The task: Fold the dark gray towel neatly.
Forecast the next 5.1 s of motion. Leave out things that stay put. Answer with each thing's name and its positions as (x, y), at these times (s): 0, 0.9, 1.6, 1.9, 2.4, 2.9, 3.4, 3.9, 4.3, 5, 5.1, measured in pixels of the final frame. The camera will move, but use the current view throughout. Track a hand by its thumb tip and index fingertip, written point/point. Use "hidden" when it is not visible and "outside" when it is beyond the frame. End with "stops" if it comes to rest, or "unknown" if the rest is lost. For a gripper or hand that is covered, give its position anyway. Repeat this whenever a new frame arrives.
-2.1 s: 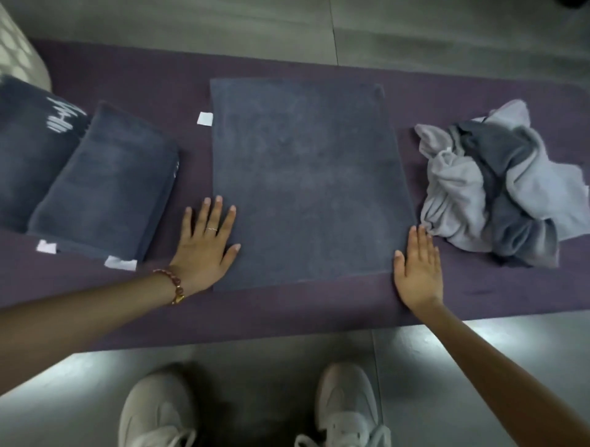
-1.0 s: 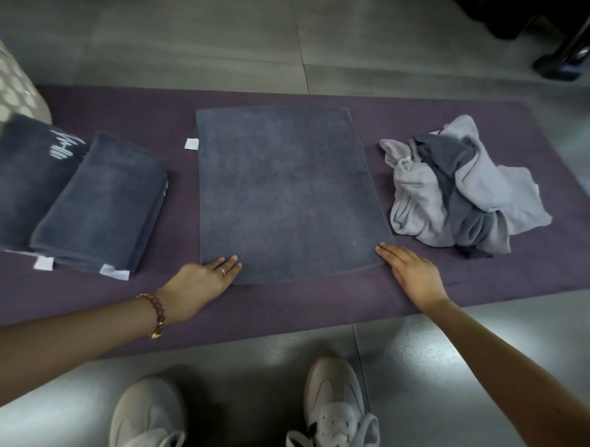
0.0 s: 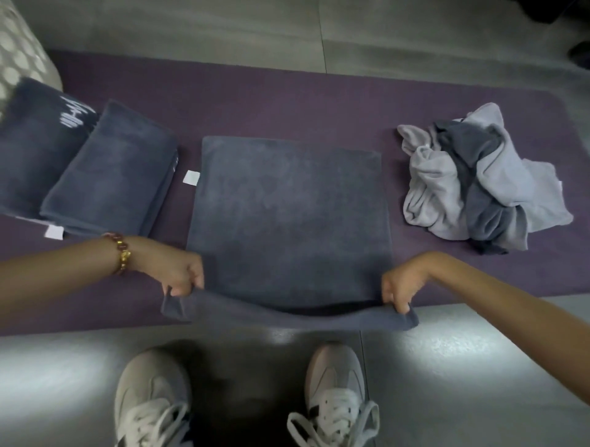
dark gray towel: (289, 235) (294, 191) (293, 194) (293, 192) (287, 194) (286, 182) (292, 186) stops
left hand: (175, 289)/(191, 293) (201, 128)/(201, 126) (204, 129)/(203, 131) (204, 127)/(204, 129) (273, 167)/(272, 149) (262, 197)/(263, 171) (211, 224)/(195, 195) (216, 212)/(200, 215) (212, 205)/(212, 202) (210, 201)/(205, 193) (209, 203)/(198, 197)
right hand: (406, 315)/(401, 310) (385, 144)/(384, 151) (379, 148)/(380, 155) (378, 146)/(379, 154) (283, 171)/(285, 146) (290, 186)/(289, 163) (388, 219)/(400, 209) (378, 218)/(383, 221) (378, 206)/(382, 208) stops

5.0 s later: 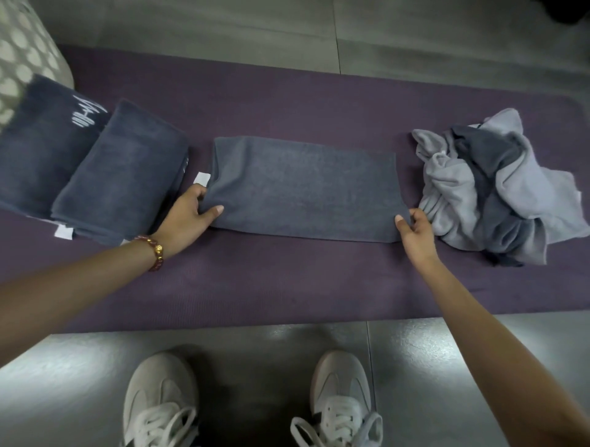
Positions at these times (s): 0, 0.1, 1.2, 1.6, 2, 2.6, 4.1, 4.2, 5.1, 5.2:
dark gray towel: (306, 191) (306, 192) (305, 210) (298, 210) (304, 210) (307, 211) (258, 208) (260, 209) (259, 215) (259, 216)
left hand: (221, 205)/(215, 197) (219, 207)/(209, 201) (217, 167)/(205, 157) (261, 191)/(255, 162) (257, 187)/(241, 153) (236, 241)/(242, 215) (220, 222)/(201, 204) (218, 232)/(206, 223) (255, 177)/(252, 156) (254, 175)/(251, 154)
right hand: (397, 217)/(398, 216) (396, 214)/(399, 217) (361, 227)/(363, 214) (311, 196)/(310, 169) (368, 181)/(388, 162) (390, 239)/(414, 231) (246, 165)/(248, 142) (236, 159)/(242, 140) (275, 152)/(262, 139) (265, 163)/(265, 146)

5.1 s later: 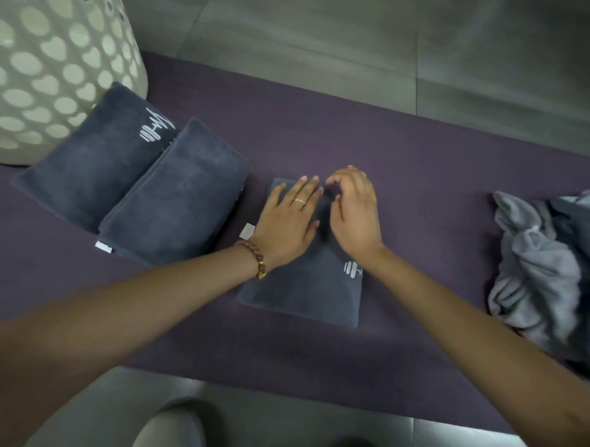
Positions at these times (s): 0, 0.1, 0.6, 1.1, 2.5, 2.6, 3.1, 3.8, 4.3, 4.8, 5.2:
dark gray towel: (309, 263) (308, 262) (309, 257) (309, 251) (310, 252) (309, 254) (311, 290) (317, 265) (322, 256) (318, 253) (315, 253)
left hand: (314, 222)/(313, 196) (313, 218)/(312, 192) (310, 234)/(305, 195) (255, 305)/(274, 264) (245, 284)/(265, 266) (243, 293)/(264, 274) (254, 332)/(275, 288) (276, 272)/(286, 264) (287, 239)/(281, 220) (297, 225)/(286, 224) (295, 231)/(286, 227)
right hand: (343, 199)/(330, 181) (328, 208)/(329, 187) (324, 228)/(343, 198) (346, 306)/(346, 277) (338, 311)/(330, 265) (342, 318)/(327, 273) (346, 324)/(338, 293) (359, 279)/(355, 290) (367, 246)/(376, 234) (367, 233)/(371, 238) (367, 235)/(368, 242)

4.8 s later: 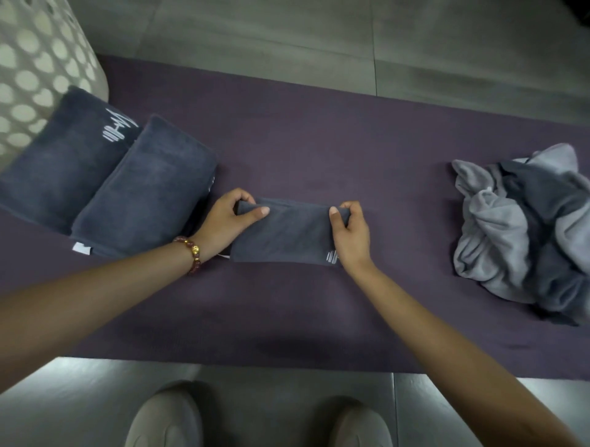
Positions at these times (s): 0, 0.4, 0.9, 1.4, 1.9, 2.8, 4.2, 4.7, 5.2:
dark gray towel: (289, 232) (288, 232) (292, 231) (289, 227) (303, 226) (292, 233) (214, 246) (218, 226) (212, 230)
left hand: (267, 208)/(256, 208) (265, 214)/(257, 211) (263, 198)/(255, 202) (267, 201)/(270, 180) (300, 230)/(302, 194) (271, 222)/(266, 191) (209, 279)/(170, 271) (238, 271)/(232, 231) (241, 276)/(227, 227)
right hand: (334, 209)/(338, 213) (335, 211)/(336, 217) (343, 212)/(345, 216) (333, 198)/(343, 204) (334, 205)/(341, 199) (320, 233)/(336, 203) (242, 176)/(255, 184) (223, 180)/(225, 173) (224, 181)/(228, 170)

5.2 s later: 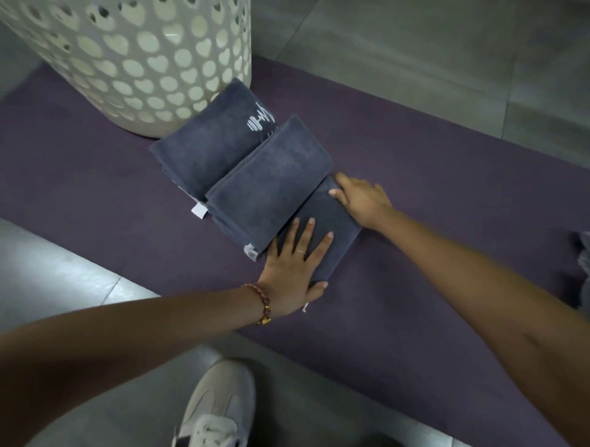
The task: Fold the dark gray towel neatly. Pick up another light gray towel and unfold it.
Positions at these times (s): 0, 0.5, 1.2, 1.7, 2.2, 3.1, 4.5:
dark gray towel: (318, 230) (346, 228) outside stops
left hand: (326, 280)/(324, 231) (324, 286)/(333, 231) outside outside unknown
right hand: (331, 188)/(335, 178) (393, 247)/(394, 210) outside outside unknown

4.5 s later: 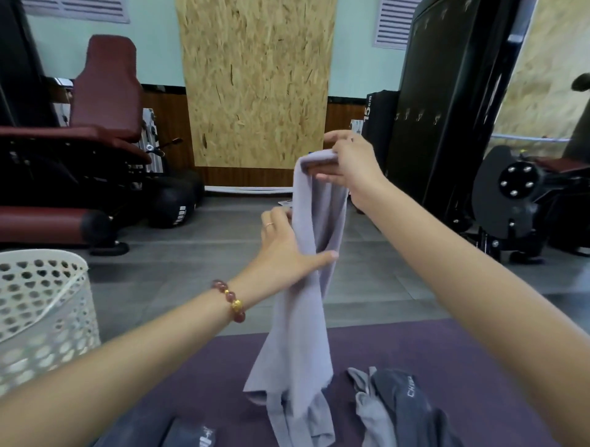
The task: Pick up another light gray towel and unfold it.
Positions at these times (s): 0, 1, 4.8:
light gray towel: (304, 304) (317, 280) outside
left hand: (331, 249)/(294, 213) (219, 205)/(227, 216) outside
right hand: (339, 148)/(328, 134) (431, 159)/(411, 164) outside

